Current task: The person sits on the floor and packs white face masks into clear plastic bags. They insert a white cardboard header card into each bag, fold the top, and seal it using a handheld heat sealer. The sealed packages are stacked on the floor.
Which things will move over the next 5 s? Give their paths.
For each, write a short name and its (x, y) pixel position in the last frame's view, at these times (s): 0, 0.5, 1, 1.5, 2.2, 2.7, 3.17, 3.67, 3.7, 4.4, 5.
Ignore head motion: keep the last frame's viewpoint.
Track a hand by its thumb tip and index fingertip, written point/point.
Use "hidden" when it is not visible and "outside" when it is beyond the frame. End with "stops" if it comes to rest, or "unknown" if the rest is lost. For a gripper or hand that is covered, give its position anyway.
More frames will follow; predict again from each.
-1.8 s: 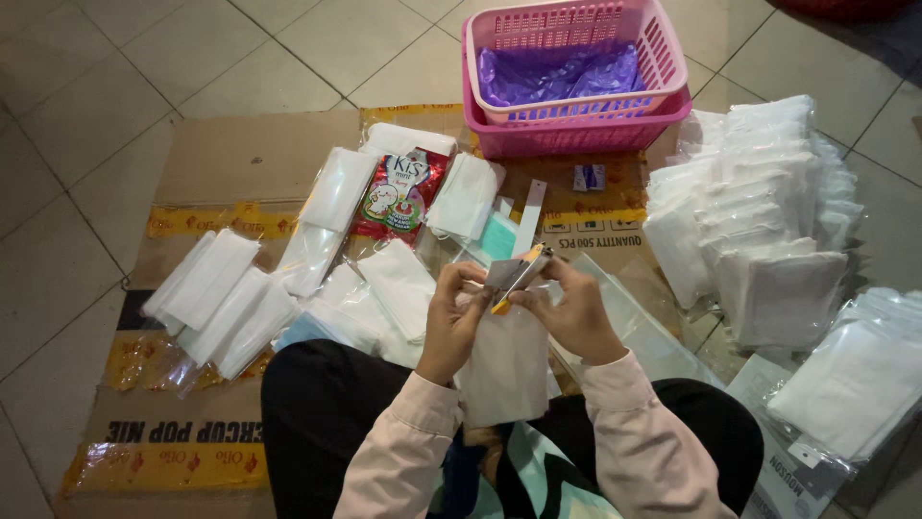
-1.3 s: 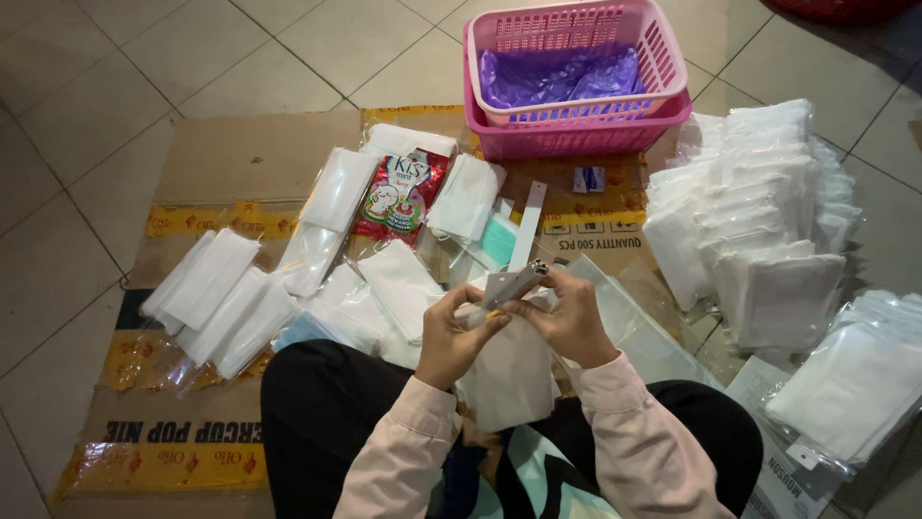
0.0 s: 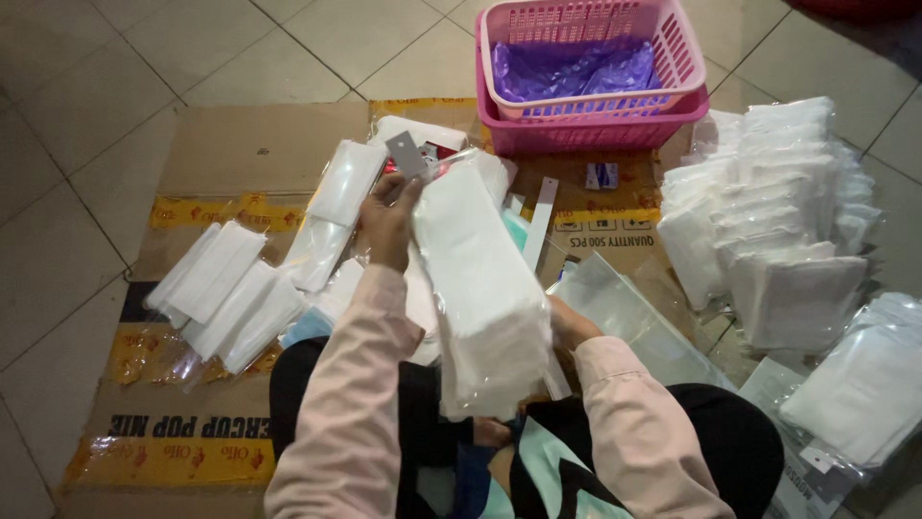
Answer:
hanger strip loaded with mask packs: (483, 281) (473, 298) (462, 255) stops
bagged white face mask: (346, 182) (346, 182) (346, 182) (339, 188) (482, 313) (488, 367) (498, 390) (506, 401) (505, 401) (493, 369) (489, 357)
left hand: (424, 176)/(414, 176) (459, 231)/(421, 222) (376, 243)/(362, 226) (359, 236)/(356, 229) (419, 282)/(419, 282) (446, 292)/(447, 275) (460, 304)/(468, 307) (464, 304)/(472, 315) (464, 305)/(472, 318) (477, 288)/(480, 279) (458, 291)/(467, 288)
right hand: (516, 291)/(504, 304) (507, 303)/(520, 308) (524, 328)/(545, 325) (527, 326)/(541, 323) (548, 254)/(521, 267) (501, 326)/(507, 297) (499, 309)/(499, 298) (512, 293)/(506, 317) (513, 291)/(505, 316) (525, 278)/(509, 268) (534, 289)/(506, 288)

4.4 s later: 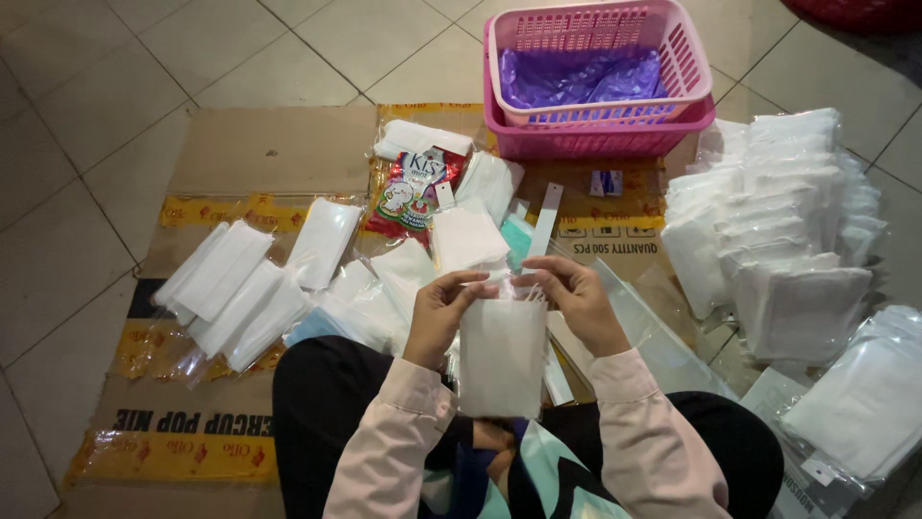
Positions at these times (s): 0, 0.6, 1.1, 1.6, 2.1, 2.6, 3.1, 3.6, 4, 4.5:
hanger strip loaded with mask packs: (470, 249) (470, 249) (470, 249) (470, 249) (470, 249) (480, 305) (486, 284) (520, 315) (536, 315) (469, 304)
bagged white face mask: (501, 355) (496, 346) (496, 347) (499, 349) (504, 332) (539, 299) (555, 295) (553, 306) (549, 315) (442, 296)
left hand: (485, 283)/(488, 274) (466, 285)/(475, 283) (479, 291)/(473, 277) (468, 291)/(479, 284) (501, 279)/(492, 259) (458, 210)/(444, 201) (471, 192)/(464, 183) (493, 228)/(547, 258) (537, 260)/(520, 238) (386, 228)/(365, 237)
right hand: (533, 273)/(517, 263) (541, 284)/(513, 282) (512, 297)/(506, 276) (524, 288)/(506, 282) (510, 277)/(511, 273) (561, 242)/(568, 246) (574, 235)/(580, 240) (570, 249)/(578, 249) (550, 258)/(560, 252) (573, 263)/(579, 266)

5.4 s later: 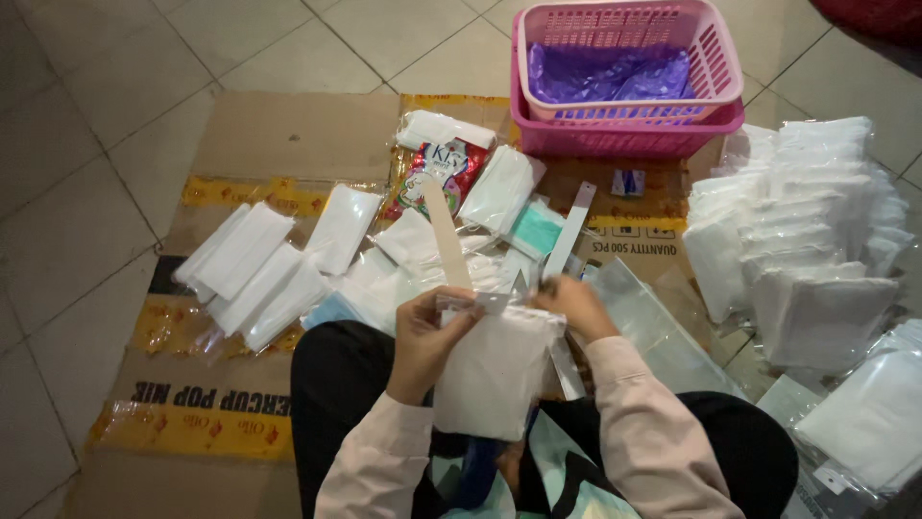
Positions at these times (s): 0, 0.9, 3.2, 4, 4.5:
metal stapler with orange tip: hidden (573, 305) (524, 358) stops
hanger strip loaded with mask packs: (493, 368) (532, 386) hidden hidden hidden
bagged white face mask: (490, 375) (530, 391) hidden hidden hidden
brown cardboard strip: (445, 234) (445, 234) (445, 234) (445, 234) (553, 311)
left hand: (489, 312)/(479, 301) (539, 331)/(537, 306) (376, 339)/(379, 332) (380, 340)/(379, 337) (394, 340)/(382, 345)
right hand: (530, 303)/(543, 300) (548, 324)/(560, 307) outside (831, 406)/(833, 417) (556, 319)/(558, 316)

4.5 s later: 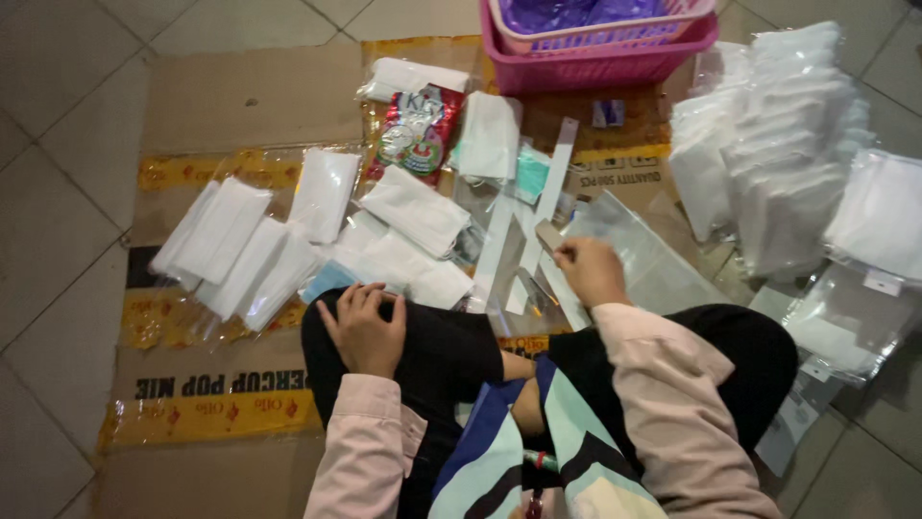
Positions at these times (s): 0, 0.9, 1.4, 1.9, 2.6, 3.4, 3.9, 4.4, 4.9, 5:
bagged white face mask: hidden hidden hidden (357, 196) (393, 201) (401, 182) (501, 231) (493, 299) stops
white cardboard hanger strip: (547, 206) (510, 224) (498, 227) (481, 223) (465, 178) (460, 144) stops
loose bunch of bagged white masks: (233, 251) (233, 251) (240, 248) (327, 225) (345, 231) stops
left hand: (401, 299)/(390, 305) (371, 294)/(359, 286) (218, 255)/(167, 265) (344, 233)/(310, 202) (384, 225)/(379, 218) (393, 201)/(401, 184) (468, 248)/(488, 233) (478, 244)/(476, 230) (472, 233)/(478, 235) (471, 232)/(477, 236)
right hand: (556, 258)/(557, 255) (518, 270)/(530, 238) (514, 269)/(536, 255) (517, 269)/(537, 258) (515, 253)/(525, 253) (513, 280)/(518, 254) (526, 218)/(527, 200) (503, 234)/(504, 221) (502, 230)/(501, 233) (502, 230)/(500, 235)

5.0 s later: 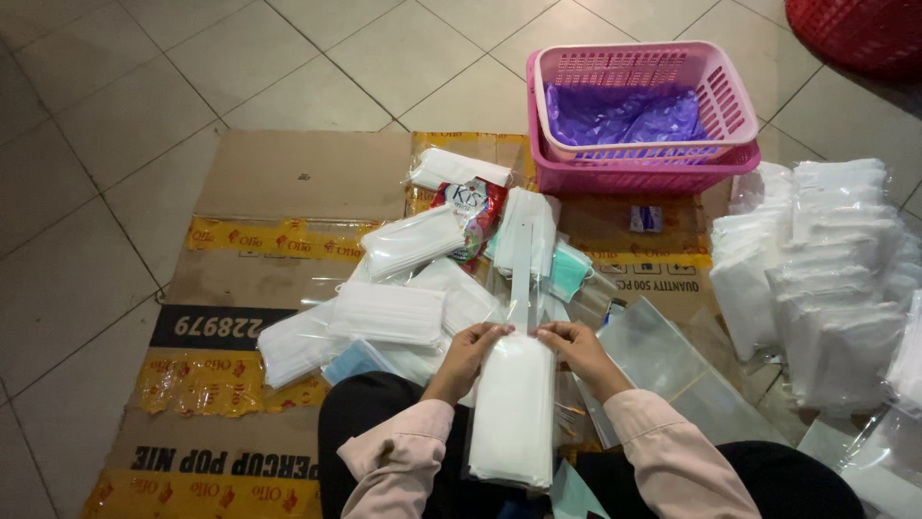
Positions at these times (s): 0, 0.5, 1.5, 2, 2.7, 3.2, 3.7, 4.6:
bagged white face mask: (513, 407) (508, 419) (515, 405) (517, 409) (511, 413) (512, 416) (515, 411) (533, 413)
right hand: (534, 330)/(531, 334) (535, 332)/(531, 348) (540, 331)/(536, 315) (541, 320)/(531, 303) (544, 330)/(526, 324) (529, 339)/(524, 317) (539, 337)/(525, 328) (532, 339)/(535, 334)

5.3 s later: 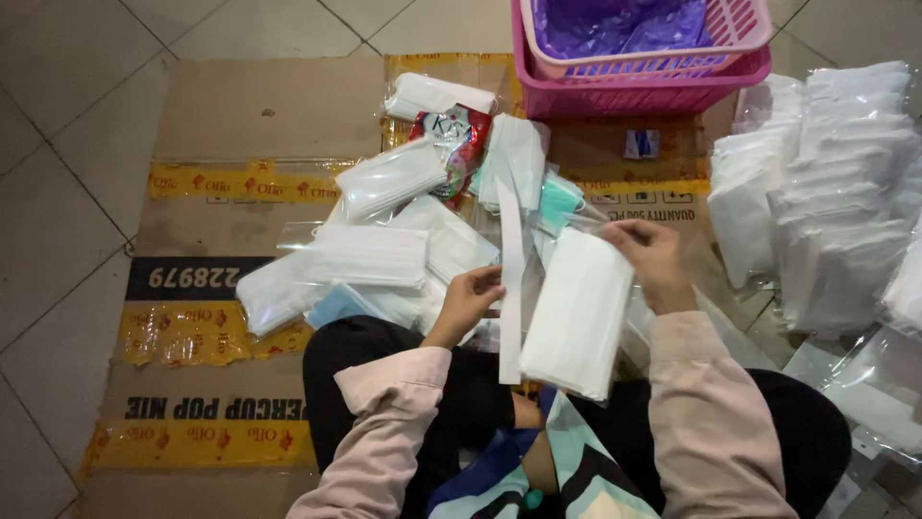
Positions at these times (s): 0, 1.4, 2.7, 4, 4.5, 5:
metal stapler with orange tip: hidden hidden (547, 344) hidden hidden (649, 227)
bagged white face mask: (579, 310) (525, 306) (495, 218) (479, 249) (518, 300) (559, 329)
white cardboard hanger strip: (510, 281) (509, 156) (356, 144) (329, 104) (458, 90) (569, 137)
left hand: (508, 289)/(504, 268) (491, 218)/(504, 223) (411, 188)/(408, 181) (411, 199)/(401, 191) (479, 237)/(468, 227) (546, 260)/(537, 247)
right hand: (599, 228)/(607, 228) (622, 214)/(591, 220) (534, 277)/(540, 256) (521, 335)/(531, 318) (548, 284)/(548, 284) (631, 234)/(636, 213)

